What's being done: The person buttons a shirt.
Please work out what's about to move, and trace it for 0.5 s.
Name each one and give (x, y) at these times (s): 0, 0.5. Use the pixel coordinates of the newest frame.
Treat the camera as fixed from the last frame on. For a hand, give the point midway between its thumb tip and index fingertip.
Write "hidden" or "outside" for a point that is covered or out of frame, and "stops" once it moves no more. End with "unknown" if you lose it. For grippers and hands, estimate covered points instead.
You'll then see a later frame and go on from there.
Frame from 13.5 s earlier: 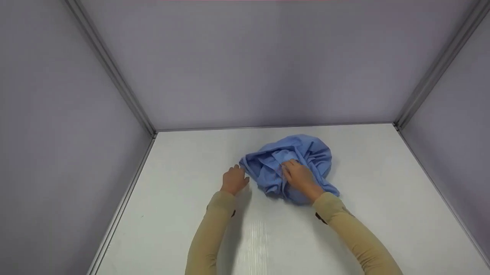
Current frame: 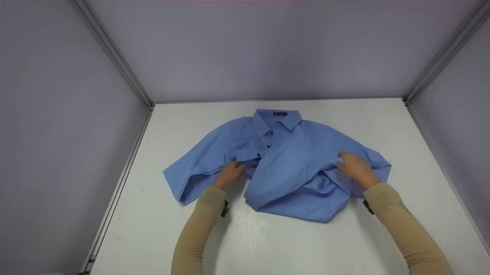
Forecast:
right hand: (338, 158) (299, 177)

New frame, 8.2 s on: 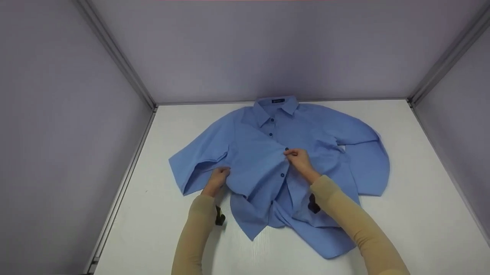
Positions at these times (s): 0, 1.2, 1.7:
left hand: (228, 169) (233, 182) (233, 182)
right hand: (283, 159) (278, 141) (278, 146)

